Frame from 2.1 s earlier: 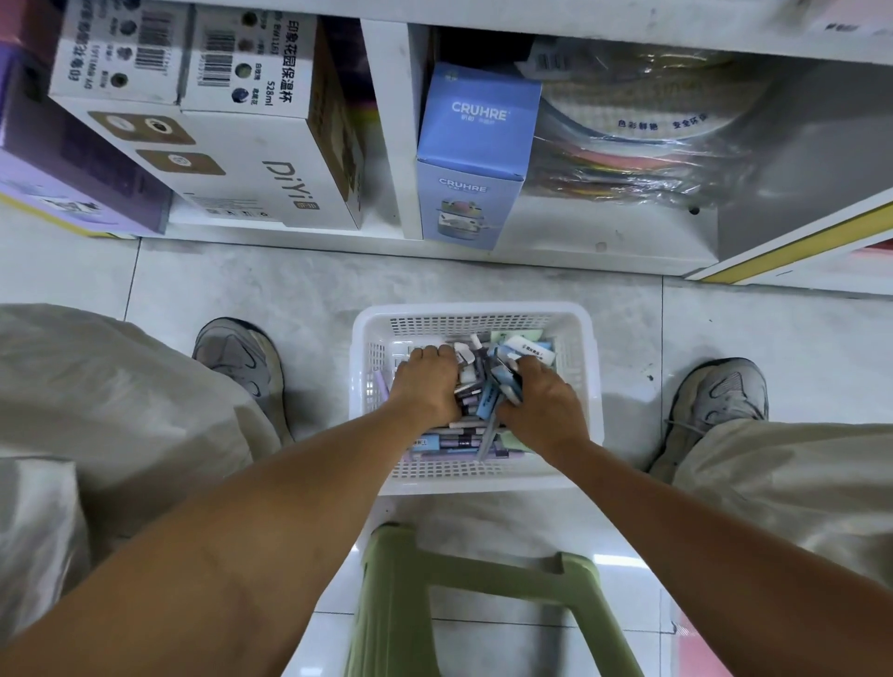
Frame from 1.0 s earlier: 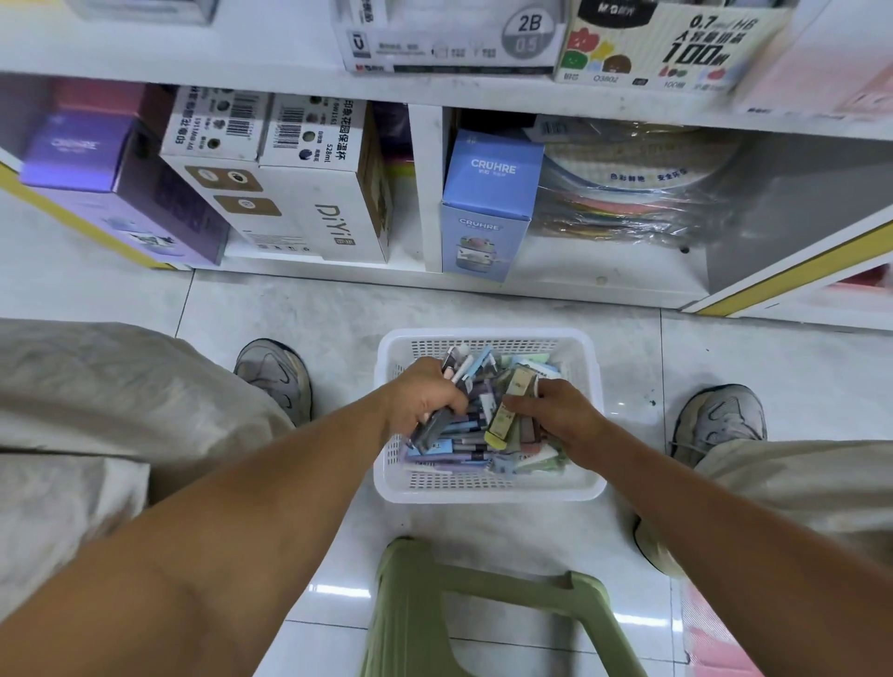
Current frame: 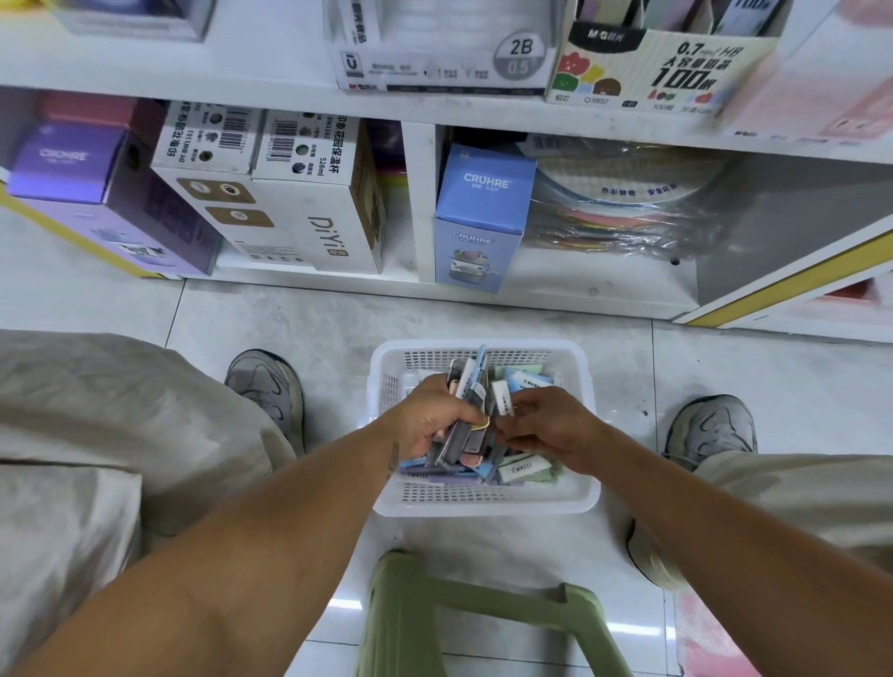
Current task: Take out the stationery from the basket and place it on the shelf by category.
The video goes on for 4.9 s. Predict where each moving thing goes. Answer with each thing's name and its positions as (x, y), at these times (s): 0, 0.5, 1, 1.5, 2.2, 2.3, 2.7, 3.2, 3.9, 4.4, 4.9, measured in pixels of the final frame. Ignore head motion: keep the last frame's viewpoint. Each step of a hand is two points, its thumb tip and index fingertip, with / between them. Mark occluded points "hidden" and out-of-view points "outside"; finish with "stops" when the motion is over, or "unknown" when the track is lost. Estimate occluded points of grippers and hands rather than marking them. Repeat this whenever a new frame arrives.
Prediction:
bunch of lead cases and pens: (465, 410) (485, 370) (537, 142) outside outside outside outside outside outside outside outside
small white lead case: (502, 398) (569, 353) (738, 148) outside outside outside outside outside outside stops
pink-capped lead case: hidden (498, 390) (586, 207) outside outside outside outside outside outside outside outside
yellow-capped lead case: hidden hidden (591, 147) outside outside outside outside outside outside outside outside
left hand: (484, 428)/(484, 404) (500, 396)/(505, 369) (591, 191)/(615, 152) outside outside outside outside outside outside outside outside
right hand: (497, 428)/(495, 417) (583, 358)/(566, 346) (789, 126)/(772, 95) outside outside outside outside outside outside outside outside

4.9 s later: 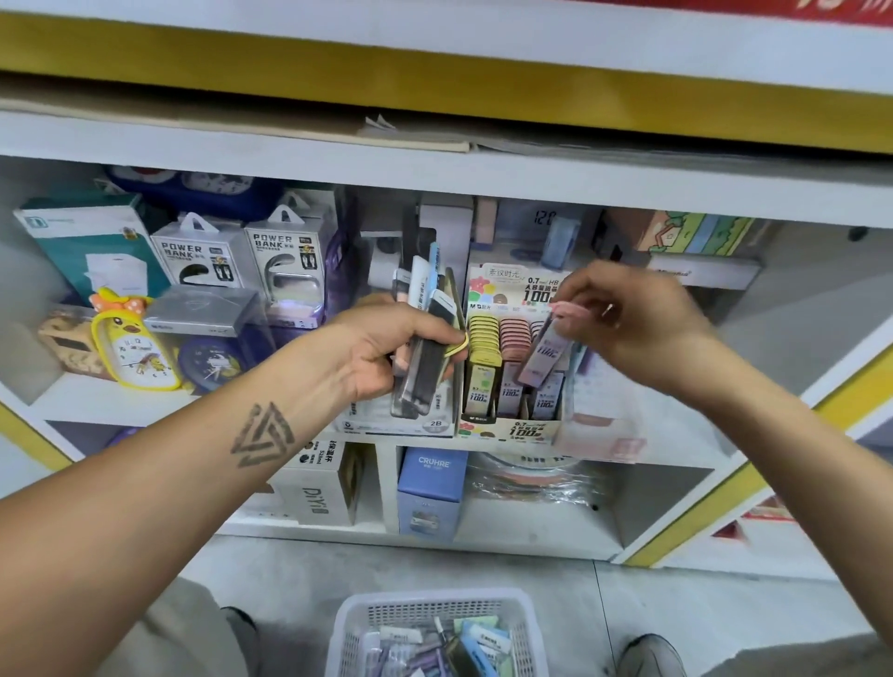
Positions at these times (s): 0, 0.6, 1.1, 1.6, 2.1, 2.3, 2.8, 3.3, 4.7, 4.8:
bunch of lead cases and pens: (424, 342) (444, 355) (432, 356) (400, 354) (404, 357) (414, 362) (401, 360) (352, 339) (300, 365) (303, 366)
pink-capped lead case: (546, 350) (509, 387) stops
yellow-capped lead case: (453, 350) (473, 370) (497, 314) (493, 367) (477, 382) (479, 393) stops
small green lead case: hidden hidden hidden hidden hidden (441, 378) (464, 337) (470, 335) (379, 400) (376, 405)
white-capped lead case: hidden hidden (440, 367) (409, 363) (413, 364) (422, 368) (413, 368) (363, 346) (310, 368) (315, 370)
left hand: (461, 350)/(456, 328) (475, 373)/(476, 345) (460, 372)/(469, 349) (429, 361)/(427, 343) (434, 360)/(445, 344) (449, 367)/(470, 345) (441, 368)/(453, 356) (389, 335)/(384, 332) (339, 332)/(334, 339) (346, 331)/(342, 340)
right hand: (555, 325)/(552, 308) (475, 359)/(494, 326) (531, 301)/(517, 302) (497, 329)/(494, 320) (472, 336)/(464, 330) (446, 338)/(436, 332) (487, 329)/(483, 307) (491, 314)/(489, 303) (381, 376)/(370, 372) (381, 381)/(369, 383)

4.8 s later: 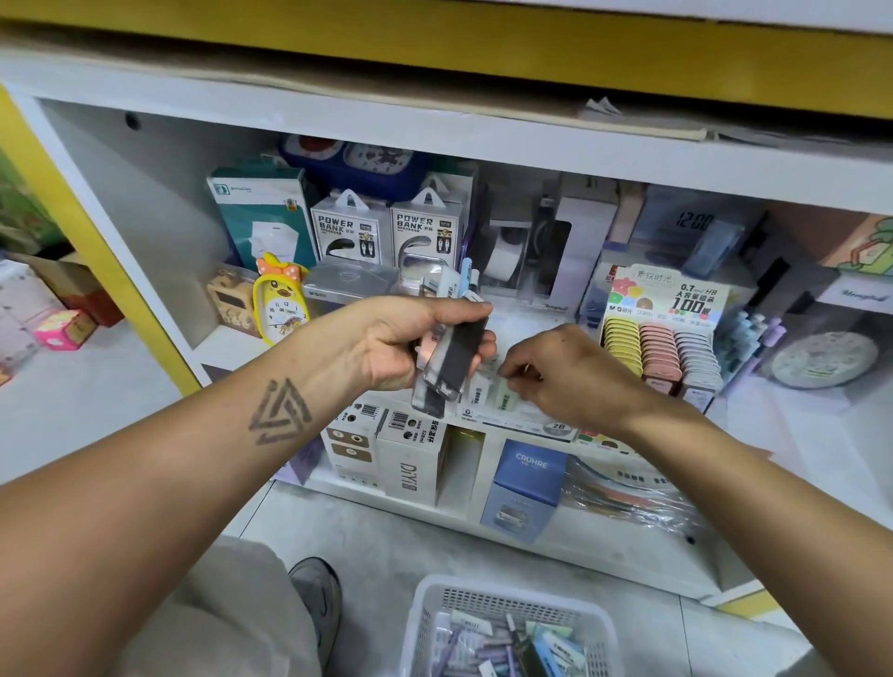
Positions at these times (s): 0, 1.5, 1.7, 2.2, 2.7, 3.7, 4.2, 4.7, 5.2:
bunch of lead cases and pens: (449, 349) (590, 371) (596, 373) (598, 369) (668, 378) (672, 386) (665, 385) (678, 395) (656, 380)
white-capped lead case: (459, 355) (707, 403) (700, 414) stops
purple mechanical pencil: hidden hidden hidden (676, 358) (803, 357) (764, 365) (753, 372) hidden hidden
blue mechanical pencil: hidden (612, 349) (619, 353) (625, 349) (697, 359) (703, 368) (698, 366) (725, 371) (695, 358)
small white lead case: hidden (604, 319) (615, 318) (624, 312) (691, 316) (696, 330) (691, 329) (718, 337) (691, 314)
small pink lead case: hidden (572, 377) (577, 379) (583, 376) (650, 387) (653, 395) (649, 394) (665, 404) (642, 383)
left hand: (495, 319)/(489, 328) (639, 352)/(637, 358) (646, 355)/(646, 362) (660, 354)/(660, 357) (730, 360)/(719, 365) (742, 374)/(728, 372) (733, 372)/(724, 374) (756, 378)/(759, 383) (741, 355)/(729, 355)
right hand: (513, 374)/(499, 374) (714, 379)/(709, 371) (706, 344)/(701, 336) (737, 298)/(735, 288) (854, 327)/(866, 314) (782, 338)/(789, 332) (780, 348)/(775, 351) (758, 321)/(753, 312) (742, 351)/(735, 325)

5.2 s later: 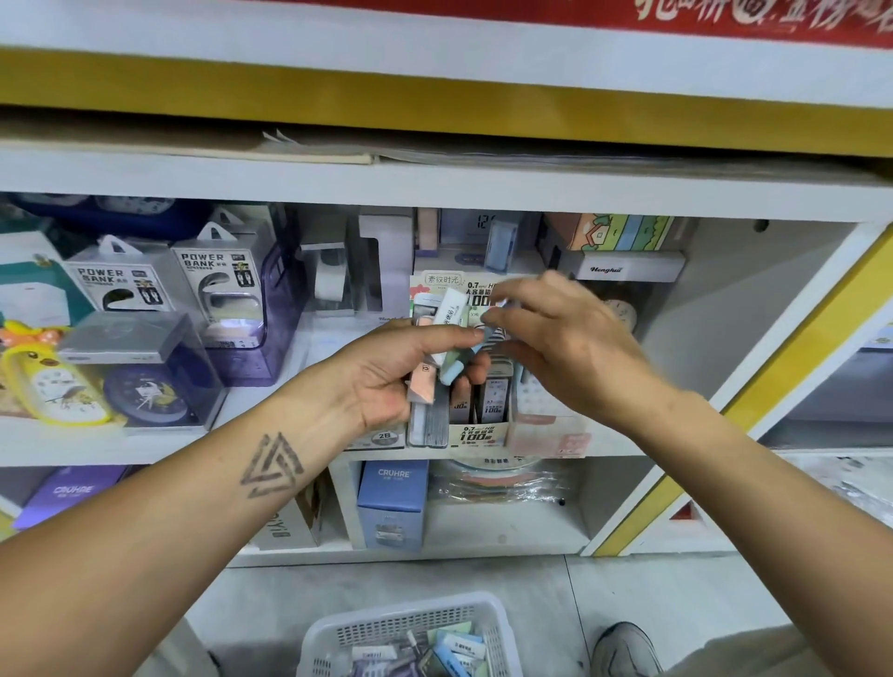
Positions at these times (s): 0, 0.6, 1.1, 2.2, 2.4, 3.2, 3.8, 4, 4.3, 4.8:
bunch of lead cases and pens: (433, 377) (444, 379) (444, 385) (336, 373) (289, 377) (219, 410) (219, 413) (226, 417) (247, 408) (255, 384)
blue mechanical pencil: (472, 349) (548, 345) (533, 348) hidden hidden hidden hidden hidden hidden hidden
small green lead case: hidden (461, 365) (462, 368) (417, 333) (363, 342) (329, 383) (325, 398) stops
small white lead case: (449, 311) (455, 314) (459, 321) (353, 311) (310, 322) (243, 372) (263, 369) (279, 367) (304, 370) (326, 342)
small pink lead case: (421, 382) (432, 388) (431, 394) (330, 382) (283, 387) (213, 412) (215, 417) (222, 422) (242, 418) (253, 387)
left hand: (489, 341)/(491, 341) (494, 348)/(492, 352) (494, 357)/(493, 358) (385, 332)/(395, 334) (337, 356)/(332, 350) (269, 358)/(266, 373) (281, 363)/(290, 369) (299, 367)/(296, 370) (323, 376)/(307, 370) (309, 326)/(301, 335)
right hand: (505, 335)/(496, 313) (544, 333)/(543, 285) (540, 336)/(535, 317) (393, 340)/(397, 327) (367, 329)/(369, 325) (335, 369)/(328, 368) (329, 373)/(308, 372) (297, 342)/(296, 352) (333, 342)/(335, 327) (353, 359)/(348, 341)

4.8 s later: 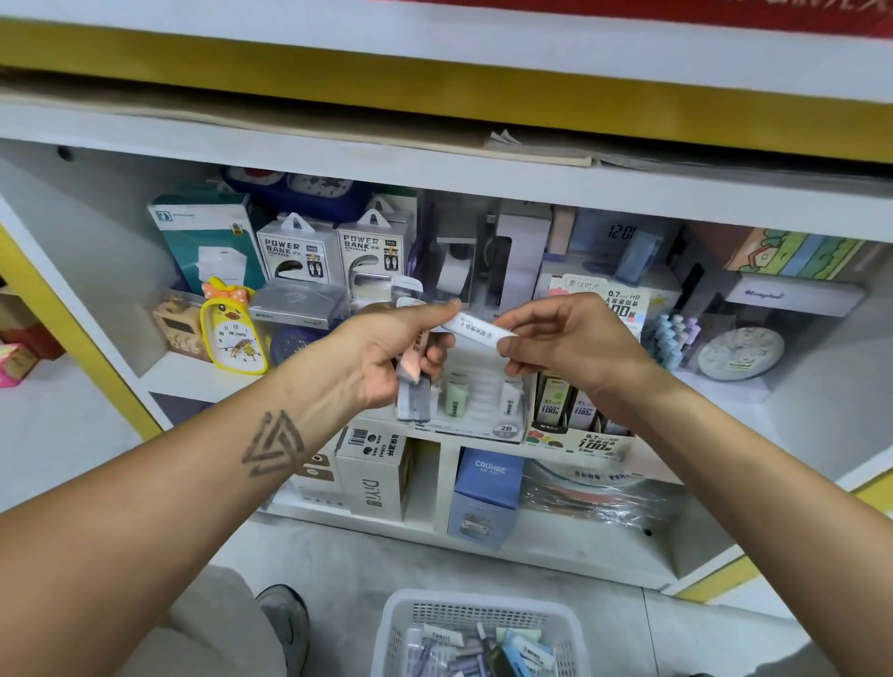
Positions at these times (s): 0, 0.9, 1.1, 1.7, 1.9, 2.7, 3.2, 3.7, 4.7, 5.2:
bunch of lead cases and pens: (412, 360) (374, 365) (384, 369) (377, 360) (376, 361) (420, 354) (444, 366) (457, 352) hidden hidden
small white lead case: (479, 331) (472, 331) (457, 340) (433, 364) (436, 364) hidden hidden hidden hidden hidden
small pink lead case: (410, 363) (372, 367) (388, 356) (391, 348) (393, 349) (480, 318) (514, 404) (512, 414) stops
white-capped lead case: hidden hidden hidden hidden hidden (426, 361) (455, 370) (473, 359) (648, 383) (636, 407)
white-capped lead case: hidden hidden hidden hidden hidden hidden (431, 357) (438, 336) (524, 348) (570, 374)
left hand: (465, 314)/(458, 322) (419, 332)/(409, 331) (410, 339)/(413, 342) (393, 350)/(406, 338) (392, 350)/(405, 334) (440, 326)/(449, 331) (452, 340)/(467, 344) (473, 334)/(484, 334) (547, 297)/(580, 353) (588, 371)/(589, 351)
right hand: (502, 350)/(499, 333) (481, 304)/(490, 310) (463, 317)/(477, 325) (442, 345)/(434, 335) (443, 345)/(444, 347) (511, 313)/(489, 295) (517, 378)/(506, 376) (519, 374)/(496, 377) (654, 349)/(651, 339) (651, 366)/(636, 366)

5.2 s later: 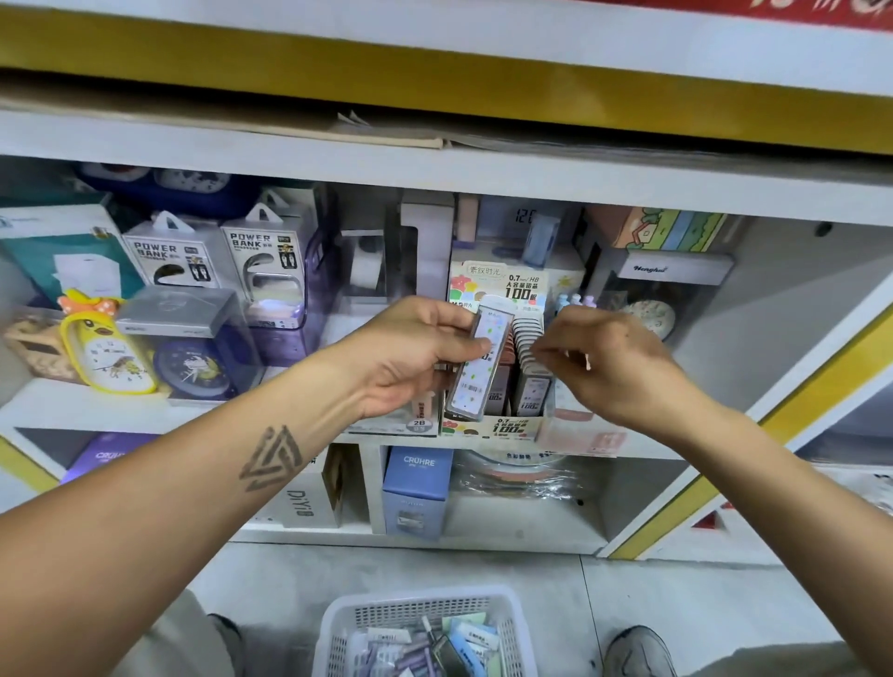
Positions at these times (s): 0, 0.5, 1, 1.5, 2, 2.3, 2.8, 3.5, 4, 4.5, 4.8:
white-capped lead case: (479, 360) (533, 346) (535, 383) (532, 394) (536, 388) (539, 384) (539, 384) hidden hidden hidden hidden
dark yellow-capped lead case: (446, 656) (446, 656) (446, 656) (446, 656) (446, 656) (446, 656) (446, 656) (446, 656) (433, 651) (459, 623) (452, 621)
handful of pencils and lead cases: hidden hidden hidden hidden hidden hidden hidden (418, 662) (419, 659) (405, 649) (399, 661)
left hand: (485, 357)/(489, 337) (508, 341)/(512, 327) (492, 383)/(530, 344) (487, 380)/(509, 323) (463, 418)/(478, 396) (414, 570)/(412, 558) outside outside/(412, 654) outside/(443, 660) (404, 665)/(407, 664) outside
right hand: (546, 346)/(533, 348) (546, 321)/(555, 308) (553, 373)/(560, 366) (556, 369)/(547, 367) (525, 423)/(516, 422) (468, 586)/(465, 586) outside/(482, 654) outside/(471, 636) outside/(452, 660) (456, 654)/(461, 653) (449, 651)/(456, 649)

